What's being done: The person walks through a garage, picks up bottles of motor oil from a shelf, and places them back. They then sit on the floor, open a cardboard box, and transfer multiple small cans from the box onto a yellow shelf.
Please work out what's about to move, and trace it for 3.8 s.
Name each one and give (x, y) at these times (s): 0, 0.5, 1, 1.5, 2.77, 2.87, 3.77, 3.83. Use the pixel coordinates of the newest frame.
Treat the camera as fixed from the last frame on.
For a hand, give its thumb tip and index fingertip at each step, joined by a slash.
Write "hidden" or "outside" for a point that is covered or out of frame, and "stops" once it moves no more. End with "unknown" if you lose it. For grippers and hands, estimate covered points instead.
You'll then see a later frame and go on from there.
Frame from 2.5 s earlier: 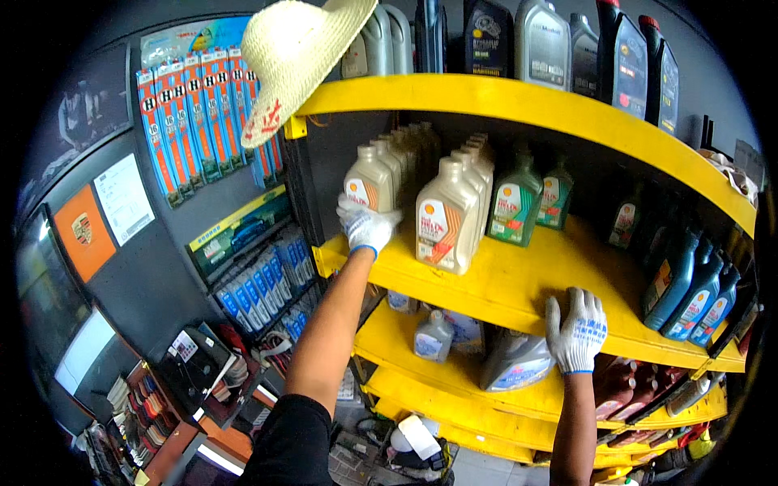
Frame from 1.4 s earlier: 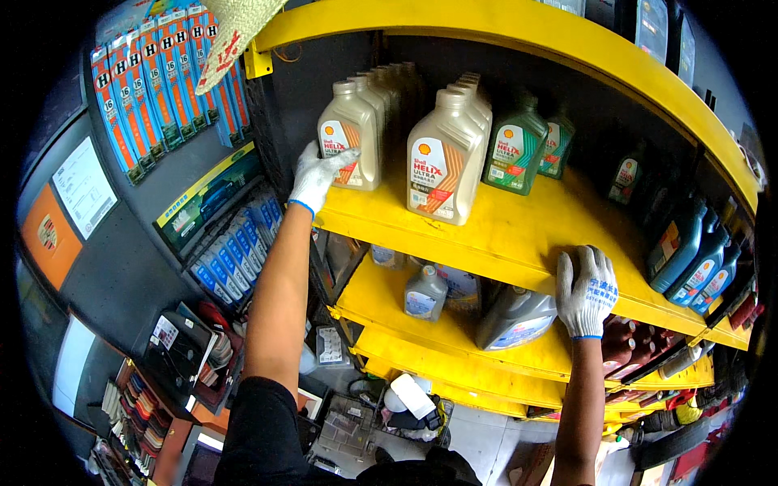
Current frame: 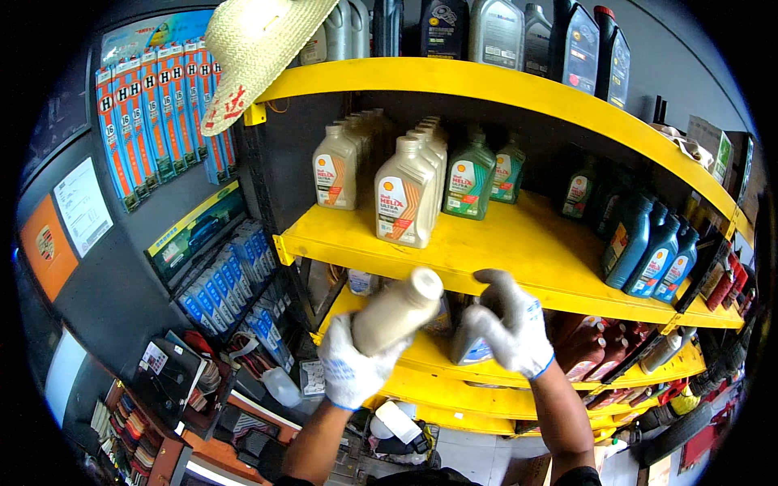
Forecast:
small beige Shell Helix oil bottle: (395, 313) (423, 394) (419, 458) (412, 387) (338, 173) (334, 174) (338, 189) (338, 189)
left hand: (407, 342)/(366, 317) (445, 410)/(417, 382) (428, 475)/(439, 437) (445, 408)/(386, 378) (350, 195)/(297, 162) (347, 203)/(294, 167) outside outside
right hand: (471, 314)/(485, 283) (439, 373)/(468, 371) (427, 479)/(432, 457) (429, 361)/(456, 364) (527, 272)/(538, 269) (527, 271)/(537, 268) (529, 269)/(536, 267) (523, 280)/(535, 270)

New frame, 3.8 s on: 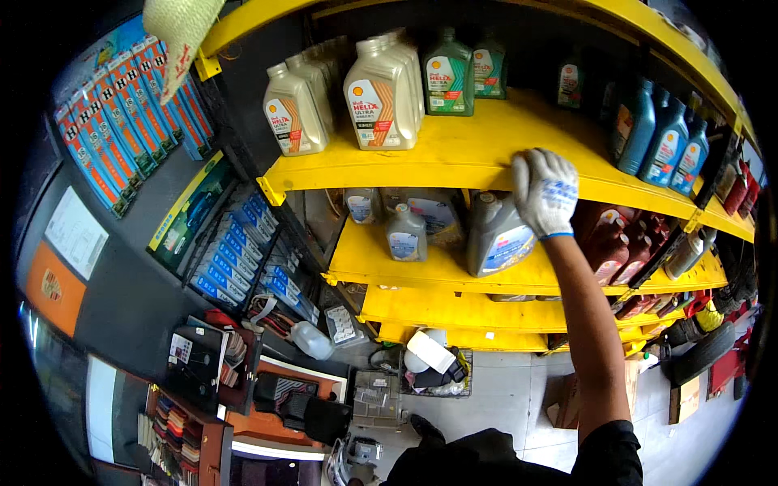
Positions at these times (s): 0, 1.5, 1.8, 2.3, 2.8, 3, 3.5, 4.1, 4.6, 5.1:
left hand: (380, 453)/(373, 448) (552, 442)/(544, 444) (596, 432)/(589, 435) (621, 399)/(614, 401) (616, 442)/(608, 444) (632, 438)/(624, 441) (653, 415)/(645, 416) (646, 432)/(641, 435) (660, 414)/(655, 416) (662, 406)/(657, 408)
right hand: (515, 166)/(527, 156) outside outside outside (670, 464)/(669, 465) (690, 441)/(687, 443) (663, 472)/(662, 473) (674, 464)/(673, 466) (658, 476)/(658, 477) (648, 483)/(647, 484)

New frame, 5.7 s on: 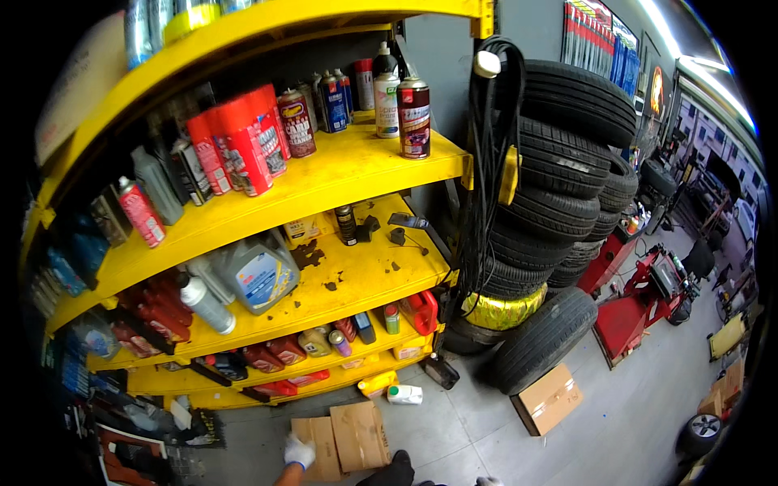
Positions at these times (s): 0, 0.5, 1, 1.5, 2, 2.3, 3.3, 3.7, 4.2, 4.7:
green tin with red cap: (391, 318) (391, 318) (391, 318) (391, 318) (391, 318) (391, 318) (393, 322) (393, 324) (366, 328) (361, 326)
left hand: (313, 440)/(296, 433) (301, 311)/(294, 299) (275, 306)/(280, 295) (299, 302)/(291, 310) (298, 309)/(290, 310) (299, 309)/(293, 309) (296, 309)/(291, 310) (292, 302)/(285, 306) stops
right hand: (478, 481)/(481, 483) (405, 360)/(408, 349) (406, 440)/(407, 434) (408, 375)/(411, 362) (380, 295)/(389, 271) (358, 239)/(366, 218) (363, 318)/(359, 303) (387, 318)/(400, 306) (357, 323)/(364, 316) (370, 331)/(382, 314)

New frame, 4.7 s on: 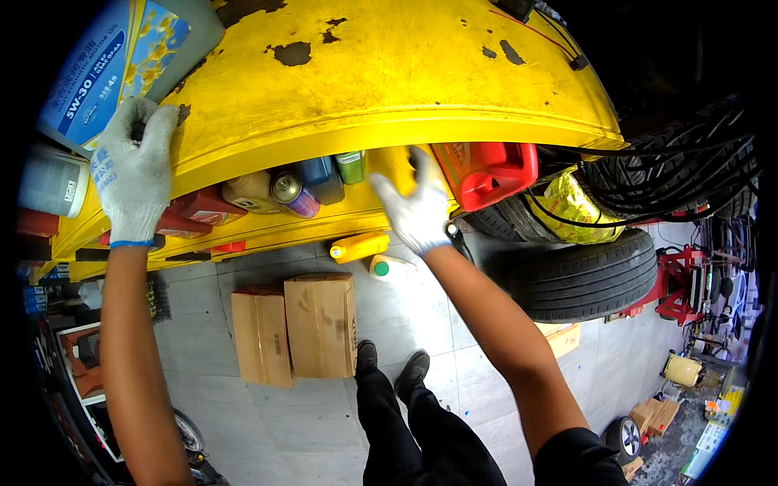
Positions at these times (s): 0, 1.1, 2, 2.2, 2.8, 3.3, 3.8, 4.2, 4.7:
large red oil jug: (489, 173) (396, 314) (277, 248) (287, 244) (312, 235) stops
cardboard box of cans: (558, 338) (558, 338) (558, 338) (558, 338) (558, 338) (558, 338) (552, 330) (549, 337) (540, 356)
left hand: (162, 113)/(154, 129) (184, 105)/(166, 116) (172, 99)/(165, 93) (163, 107)/(158, 93) (167, 107)/(164, 83) (318, 341)/(296, 324) (348, 357)/(319, 348) (345, 351)/(316, 344) (345, 349)/(317, 341)
right hand: (373, 184)/(407, 151) (408, 312)/(416, 288) (327, 259)/(324, 243) (335, 258)/(333, 242) (358, 276)/(367, 247) (501, 375)/(516, 362) (530, 349)/(531, 340) (544, 363)/(556, 360) (519, 388)/(518, 387)

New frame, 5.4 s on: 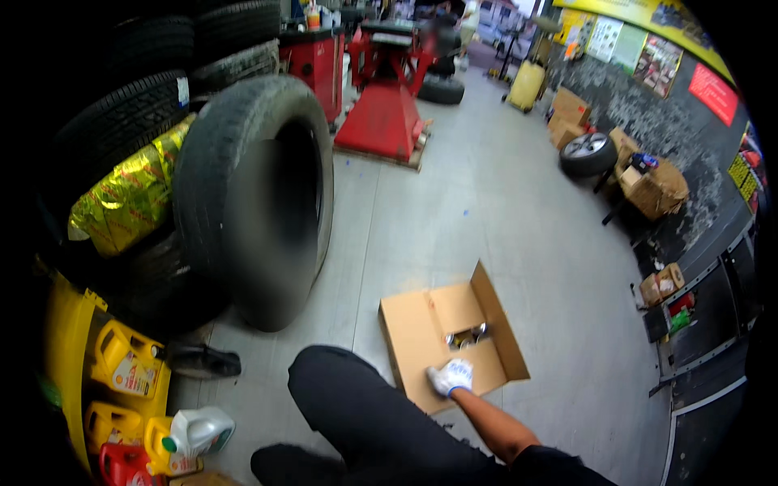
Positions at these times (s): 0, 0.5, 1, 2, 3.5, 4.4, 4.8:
cardboard box of cans: (445, 343) (441, 338) (430, 342) (413, 353) (420, 370) stops
right hand: (429, 371)/(451, 362) (426, 373)/(447, 364) (411, 373)/(427, 368) (396, 382)/(415, 366) (424, 426)/(439, 418) (424, 404)/(436, 382) (421, 407)/(441, 379)

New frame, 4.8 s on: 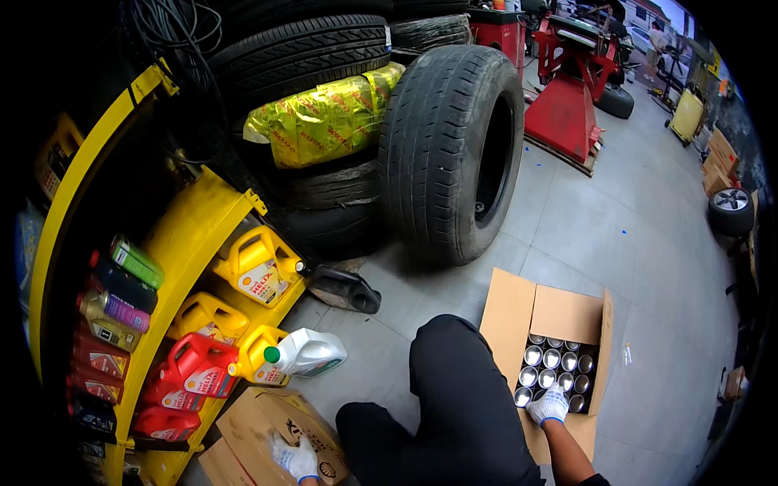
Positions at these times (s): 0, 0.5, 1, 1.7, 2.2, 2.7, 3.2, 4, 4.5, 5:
black aerosol can: hidden hidden (543, 376) (507, 375) (195, 318) (174, 223) (162, 222) (162, 204) hidden hidden
black aerosol can: hidden hidden hidden hidden (567, 315) (187, 213) (174, 208) (174, 191) hidden hidden
left hand: (304, 441)/(272, 435) (492, 402)/(495, 374) (533, 345)/(542, 345) (484, 359)/(506, 347) (195, 308)/(181, 302) (183, 240)/(164, 234) (189, 266)/(171, 254) (190, 265)/(172, 254) (183, 281)/(168, 269) (178, 280)/(164, 262)
right hand: (530, 402)/(559, 383) (543, 400)/(564, 378) (559, 381)/(570, 368) (538, 377)/(554, 362) (562, 329)/(552, 304) (182, 232)/(190, 201) (166, 236)/(183, 191) (186, 211)/(190, 187) (454, 331)/(462, 317) (527, 360)/(539, 343)

